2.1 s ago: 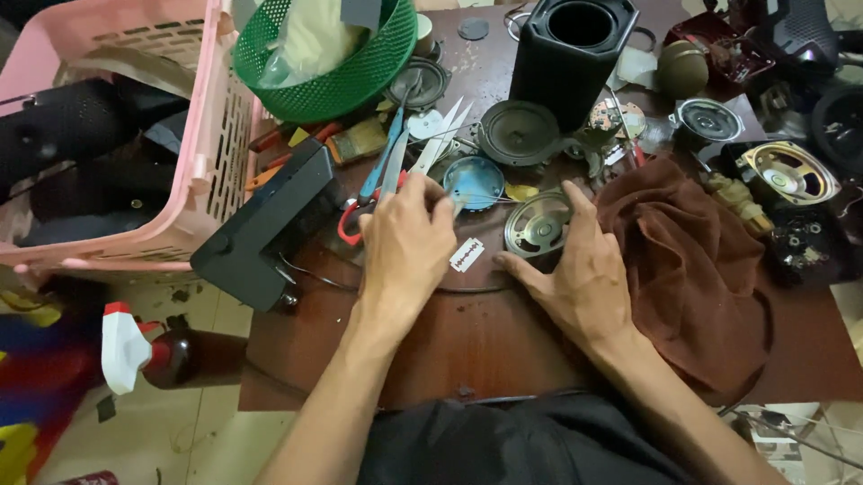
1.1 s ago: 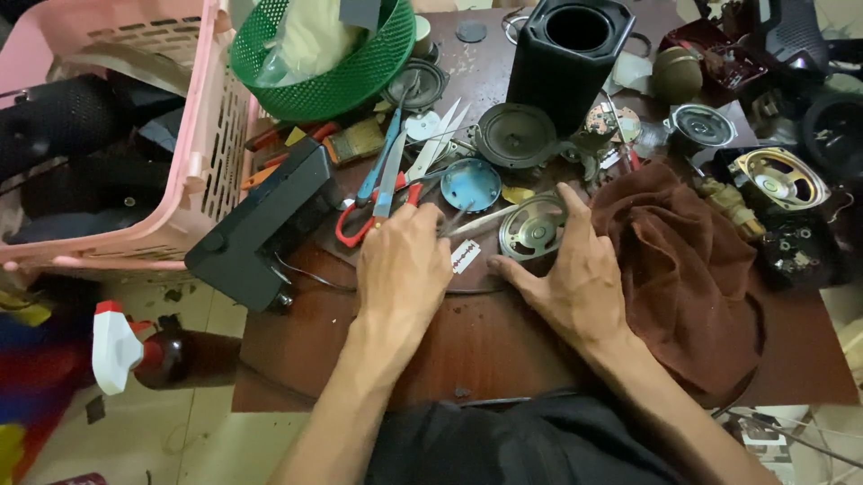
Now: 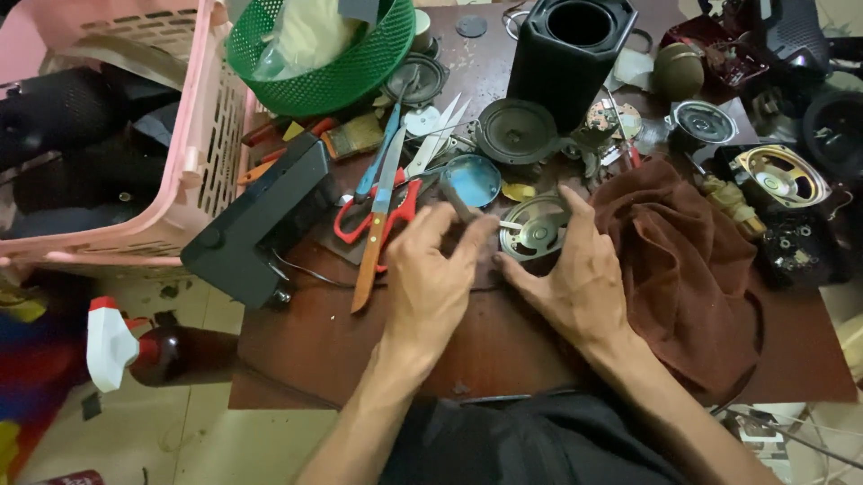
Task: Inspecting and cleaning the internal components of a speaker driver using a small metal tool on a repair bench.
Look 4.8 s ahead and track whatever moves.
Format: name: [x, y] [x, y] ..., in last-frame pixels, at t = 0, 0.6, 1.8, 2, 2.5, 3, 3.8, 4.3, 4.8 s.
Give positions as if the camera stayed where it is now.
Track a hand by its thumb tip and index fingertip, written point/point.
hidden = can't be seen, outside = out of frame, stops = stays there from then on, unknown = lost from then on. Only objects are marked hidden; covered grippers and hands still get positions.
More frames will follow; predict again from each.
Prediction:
dark steel tweezers: [461, 206] [486, 271] hidden hidden hidden hidden hidden [502, 268] [497, 247]
left hand: [498, 225]/[484, 233] [510, 260]/[503, 259] [537, 278]/[522, 265] [521, 265]/[522, 265] [513, 274]/[520, 276] [520, 276]/[521, 273] [521, 250]/[511, 252] [518, 256]/[511, 257] [517, 239]/[510, 238]
right hand: [503, 261]/[564, 184] [514, 270]/[565, 193] [531, 271]/[565, 196] [533, 267]/[566, 195] [532, 271]/[566, 192] [530, 268]/[564, 190] [513, 262]/[561, 187] stops

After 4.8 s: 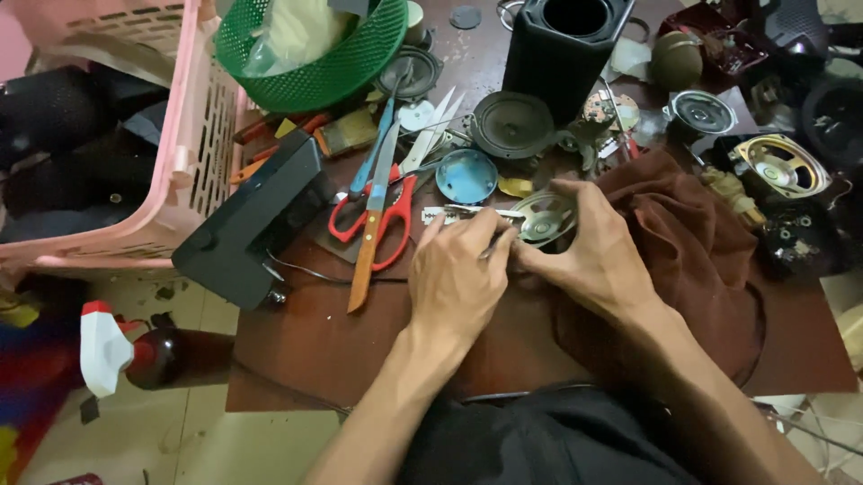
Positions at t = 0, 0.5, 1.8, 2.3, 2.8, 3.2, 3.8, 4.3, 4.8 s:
dark steel tweezers: [494, 244] [462, 230] [450, 221] [449, 212] [479, 238] [464, 216] [465, 200] stops
left hand: [514, 235]/[507, 234] [488, 206]/[489, 206] [482, 214]/[478, 231] [478, 208]/[476, 226] [506, 236]/[499, 239] [500, 229]/[484, 226] [488, 221]/[481, 226] [493, 222]/[479, 226] [489, 226]/[480, 233]
right hand: [513, 252]/[555, 184] [514, 262]/[549, 187] [513, 271]/[547, 179] [514, 272]/[546, 181] [512, 269]/[545, 181] [511, 267]/[547, 180] [509, 268]/[547, 178] [500, 272]/[545, 175] [513, 271]/[553, 173]

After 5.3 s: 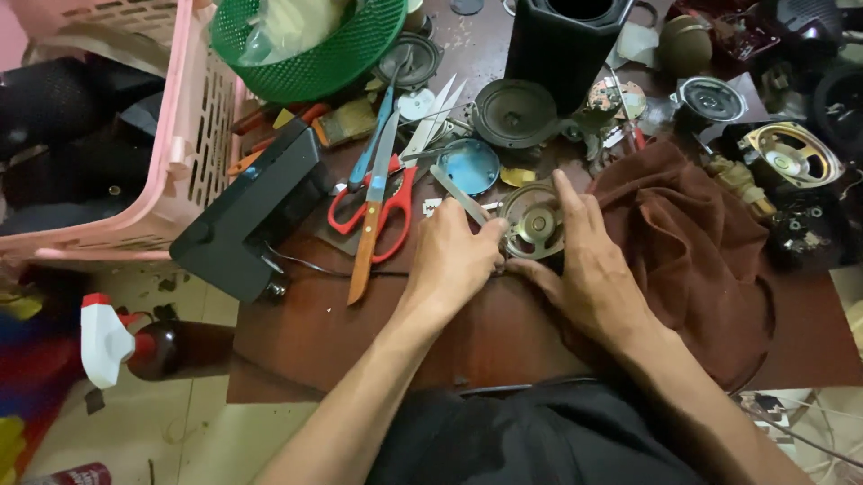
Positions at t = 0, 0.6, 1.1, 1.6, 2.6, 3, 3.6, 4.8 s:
dark steel tweezers: [465, 201] [462, 194] [473, 191] [472, 184] [476, 202] [464, 195] [422, 209] [462, 195]
left hand: [504, 227]/[491, 236] [488, 213]/[477, 215] [500, 211]/[492, 214] [494, 208]/[485, 206] [504, 219]/[494, 222] [494, 218]/[486, 223] [467, 196]/[464, 219] [486, 203]/[504, 226]
right hand: [511, 263]/[557, 163] [511, 264]/[560, 167] [510, 261]/[552, 161] [511, 260]/[550, 163] [516, 262]/[561, 161] [516, 262]/[561, 164] [573, 233]/[547, 174] [531, 242]/[549, 196]

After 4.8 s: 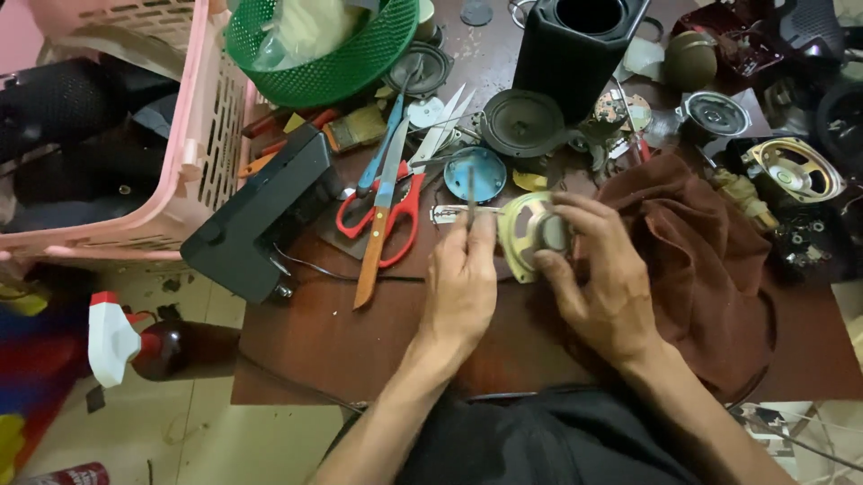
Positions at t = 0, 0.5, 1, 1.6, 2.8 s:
small round metal-frame speaker driver: [535, 236] [543, 238] [536, 239] [512, 229] [721, 147]
dark steel tweezers: [471, 202] [499, 221] [500, 221] [488, 233] [503, 242]
left hand: [495, 210]/[511, 234] [549, 223]/[540, 260] [534, 225]/[527, 263] [515, 223]/[506, 238] [495, 235]/[487, 233]
right hand: [538, 249]/[556, 204] [596, 218]/[590, 223] [599, 206]/[594, 206] [522, 221]/[517, 229] [709, 165]/[711, 164]

